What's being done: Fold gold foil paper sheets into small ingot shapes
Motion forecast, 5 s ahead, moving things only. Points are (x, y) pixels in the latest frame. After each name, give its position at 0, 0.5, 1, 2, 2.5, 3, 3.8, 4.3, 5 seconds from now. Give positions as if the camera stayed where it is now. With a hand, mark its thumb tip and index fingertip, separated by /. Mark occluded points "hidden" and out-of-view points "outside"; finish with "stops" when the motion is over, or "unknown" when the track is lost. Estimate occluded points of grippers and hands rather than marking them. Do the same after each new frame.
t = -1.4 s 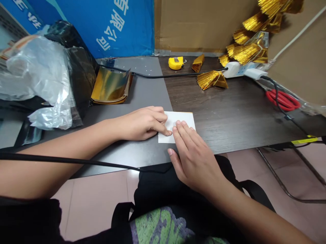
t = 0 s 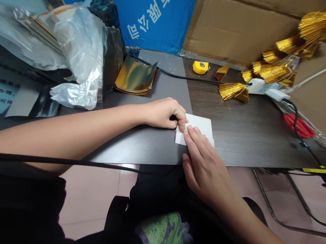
left hand: (175, 123)/(181, 133) (176, 122)/(179, 123) (176, 120)/(182, 126) (183, 129)/(193, 129) (184, 128)/(195, 129) (185, 132)/(190, 133) (190, 171)/(187, 151) (200, 155)/(193, 153) (201, 144)/(194, 145)
right hand: (184, 155)/(183, 133) (178, 155)/(177, 132) (176, 151)/(176, 131) (181, 156)/(190, 134) (200, 153)/(213, 131) (196, 149)/(192, 137) (205, 139)/(195, 133) (200, 143)/(196, 142) (208, 141)/(206, 141)

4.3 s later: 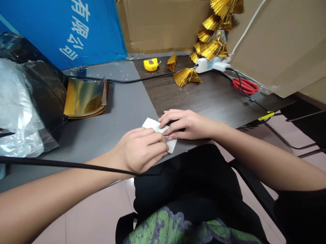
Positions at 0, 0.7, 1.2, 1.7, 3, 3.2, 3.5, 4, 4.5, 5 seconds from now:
left hand: (167, 151)/(164, 150) (167, 139)/(164, 142) (169, 153)/(170, 139) (169, 152)/(169, 138) (169, 151)/(169, 139) (169, 152)/(169, 140) (171, 154)/(169, 142) (169, 159)/(170, 145) (170, 160)/(169, 148) (182, 168)/(154, 144)
right hand: (167, 139)/(165, 139) (173, 133)/(172, 134) (172, 135)/(167, 137) (172, 134)/(169, 138) (171, 134)/(168, 137) (177, 134)/(168, 137) (188, 146)/(170, 142) (186, 150)/(171, 145) (183, 154)/(165, 144) (182, 154)/(167, 145)

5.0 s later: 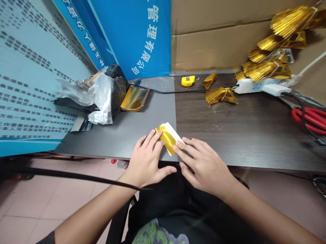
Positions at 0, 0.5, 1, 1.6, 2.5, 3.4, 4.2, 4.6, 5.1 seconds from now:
gold foil paper sheet with white back: (169, 138) (169, 137) (171, 138) (174, 142) (177, 148) (180, 148) (198, 151) (200, 155) (200, 159)
left hand: (178, 172)/(165, 144) (172, 156)/(154, 122) (174, 149)/(164, 126) (170, 163)/(164, 144) (166, 159)/(170, 157) (175, 157)/(175, 154) (197, 154)/(195, 151) (196, 158)/(196, 154) (198, 163)/(196, 158)
right hand: (182, 161)/(173, 149) (182, 161)/(174, 148) (179, 161)/(174, 149) (178, 161)/(181, 148) (174, 163)/(174, 149) (181, 153)/(174, 156) (193, 155)/(194, 156) (194, 158)/(195, 160) (192, 161)/(194, 165)

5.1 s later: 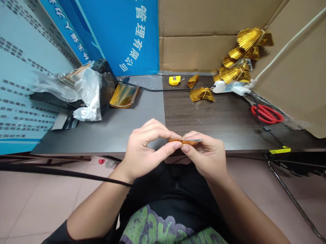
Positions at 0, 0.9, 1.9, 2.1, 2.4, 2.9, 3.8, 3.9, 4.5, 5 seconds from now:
gold foil paper sheet with white back: (184, 142) (183, 142) (180, 147) (177, 147) (176, 148) (171, 145) (165, 136) (168, 133) (157, 131) (157, 137)
left hand: (183, 145)/(181, 141) (180, 143)/(179, 141) (177, 141)/(175, 143) (171, 138)/(169, 140) (171, 139)/(168, 140) (168, 136)/(164, 137) (160, 126)/(157, 126) (161, 130)/(159, 129) (164, 142)/(163, 142) (141, 128)/(145, 124)
right hand: (178, 144)/(180, 148) (176, 145)/(179, 147) (187, 140)/(186, 142) (195, 137)/(195, 142) (180, 146)/(184, 142) (176, 147)/(177, 134) (170, 147)/(169, 152) (171, 138)/(166, 139) (157, 127)/(156, 127) (155, 133)/(153, 137)

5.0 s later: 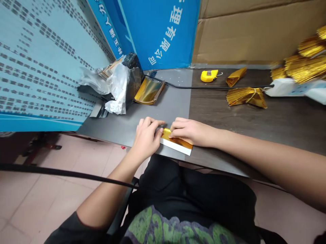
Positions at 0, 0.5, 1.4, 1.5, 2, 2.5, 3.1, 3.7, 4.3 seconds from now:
left hand: (160, 129)/(165, 125) (163, 134)/(165, 133) (164, 140)/(169, 140) (163, 141)/(169, 141) (162, 143)/(173, 143) (162, 144)/(173, 144) (162, 141)/(166, 139) (160, 142)/(164, 140) (155, 142)/(164, 142)

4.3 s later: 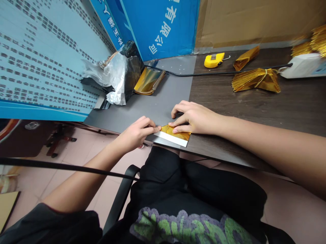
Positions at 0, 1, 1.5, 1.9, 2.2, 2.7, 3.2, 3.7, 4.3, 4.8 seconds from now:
gold foil paper sheet with white back: (174, 136) (174, 136) (174, 136) (168, 135) (167, 136) (166, 135) (169, 141) (172, 133) (169, 133) (168, 131)
left hand: (152, 130)/(160, 130) (156, 132)/(162, 131) (153, 132)/(162, 132) (153, 132)/(161, 132) (155, 133)/(159, 132) (151, 131)/(157, 128) (155, 135)/(158, 128) (171, 155)/(175, 141) (167, 145)/(166, 145) (165, 139)/(162, 143)
right hand: (172, 132)/(170, 128) (173, 132)/(170, 128) (173, 131)/(171, 128) (165, 143)/(158, 127) (167, 151)/(159, 127) (171, 152)/(159, 127) (174, 149)/(159, 131) (173, 129)/(174, 129) (174, 135)/(171, 137) (170, 143)/(172, 139)

